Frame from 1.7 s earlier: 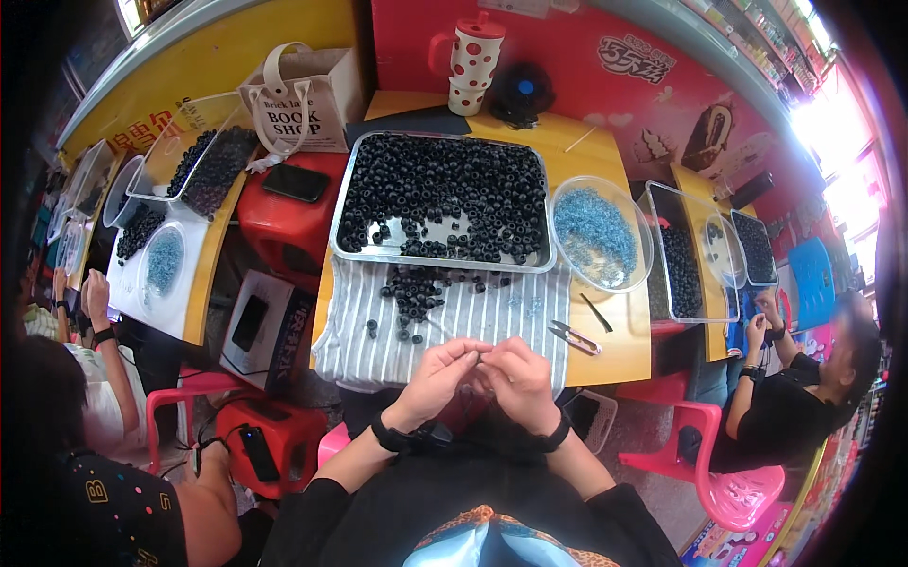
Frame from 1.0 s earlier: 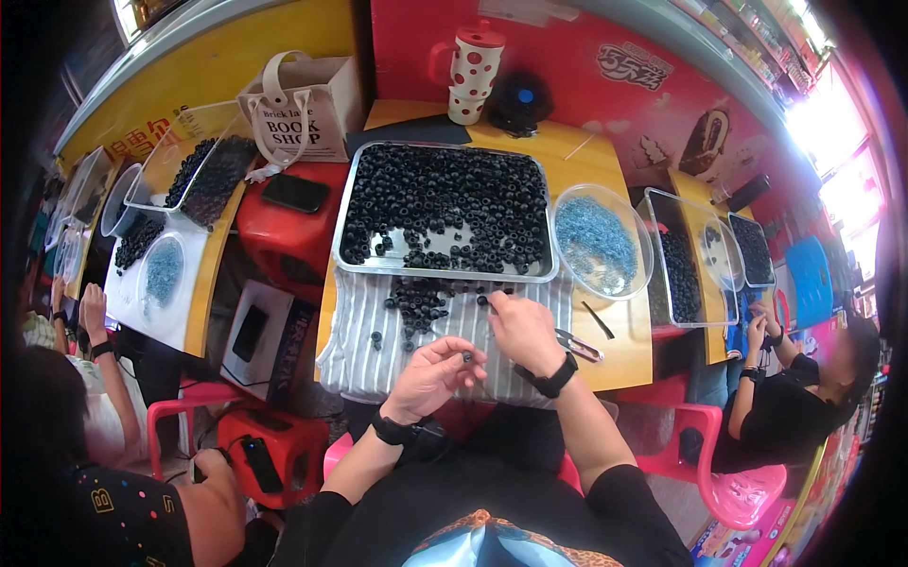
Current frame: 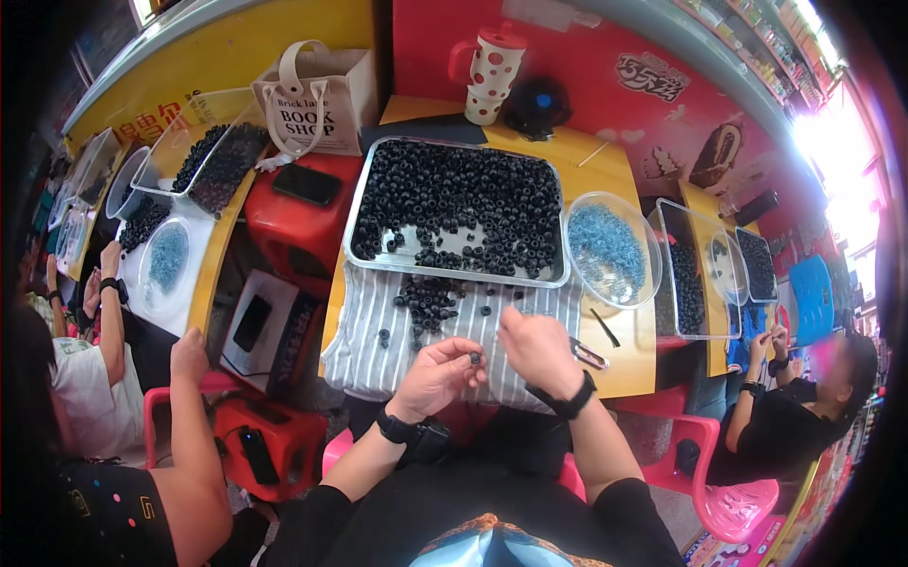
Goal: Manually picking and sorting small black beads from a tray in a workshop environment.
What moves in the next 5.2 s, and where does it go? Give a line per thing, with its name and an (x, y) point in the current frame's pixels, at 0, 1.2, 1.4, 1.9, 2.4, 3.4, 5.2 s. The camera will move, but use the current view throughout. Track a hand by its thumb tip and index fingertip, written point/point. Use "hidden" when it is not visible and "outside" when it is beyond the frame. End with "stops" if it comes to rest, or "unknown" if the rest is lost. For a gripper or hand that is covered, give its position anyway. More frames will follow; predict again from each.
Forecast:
small black bead: (485, 310) (485, 310) (485, 310) (485, 310) (485, 310) (493, 362) (487, 369)
left hand: (465, 357)/(477, 349) (471, 360)/(483, 351) (472, 361)/(484, 351) (481, 377)/(493, 343) (481, 380)/(497, 368) (480, 362)/(489, 350) (475, 371)/(484, 368)
right hand: (506, 332)/(511, 328) (488, 371)/(493, 369) (487, 372)/(493, 370) (483, 391)/(479, 372) (619, 333)/(626, 323) (496, 366)/(498, 361) (489, 373)/(494, 372)

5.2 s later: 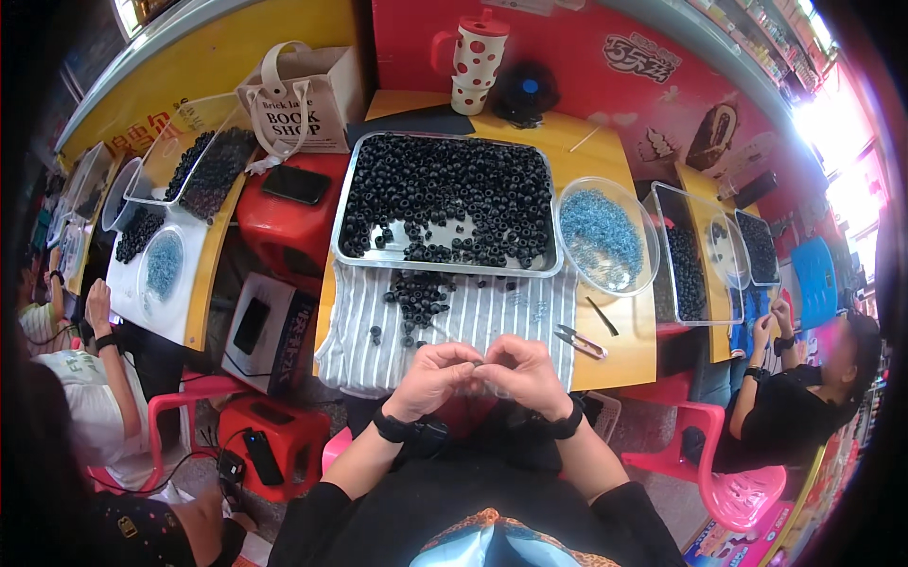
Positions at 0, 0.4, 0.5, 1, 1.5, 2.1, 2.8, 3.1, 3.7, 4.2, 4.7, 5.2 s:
left hand: (469, 366)/(477, 362) (453, 367)/(463, 362) (453, 366)/(462, 360) (455, 364)/(463, 356) (460, 356)/(471, 346) (465, 360)/(478, 350) (468, 361)/(481, 351) (469, 361)/(483, 353) (470, 370)/(481, 339) (473, 363)/(490, 349) (479, 396)/(483, 399) (482, 395)/(487, 395)
right hand: (483, 367)/(488, 367) (454, 312)/(453, 303) (451, 310)/(455, 303) (496, 335)/(504, 327) (496, 353)/(491, 345) (487, 367)/(484, 362) (489, 367)/(490, 363) (489, 370)/(490, 363) (482, 386)/(472, 368) (634, 318)/(636, 305) (475, 327)/(468, 313) (478, 327)/(476, 314)

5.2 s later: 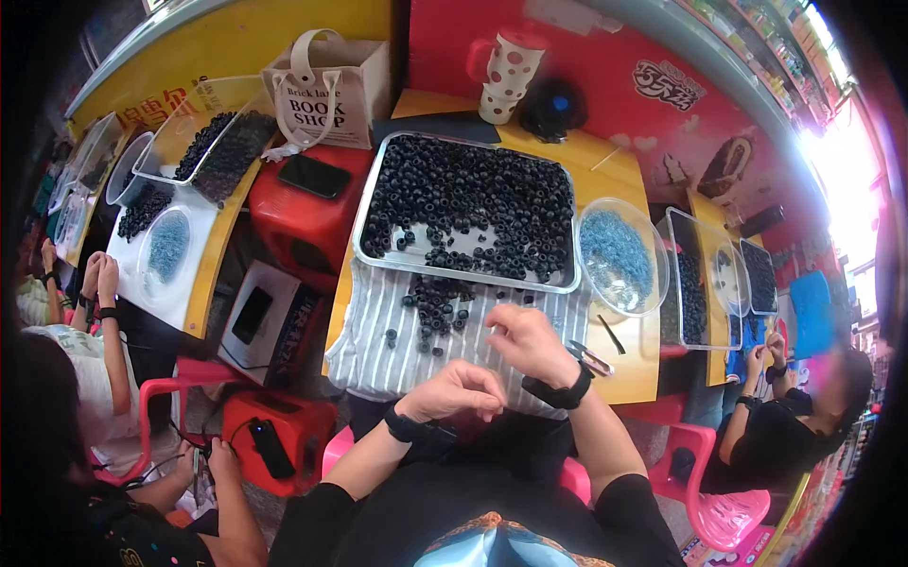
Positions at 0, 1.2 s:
left hand: (494, 404)/(498, 405) (489, 371)/(499, 361)
right hand: (492, 337)/(491, 323) (503, 381)/(509, 371)

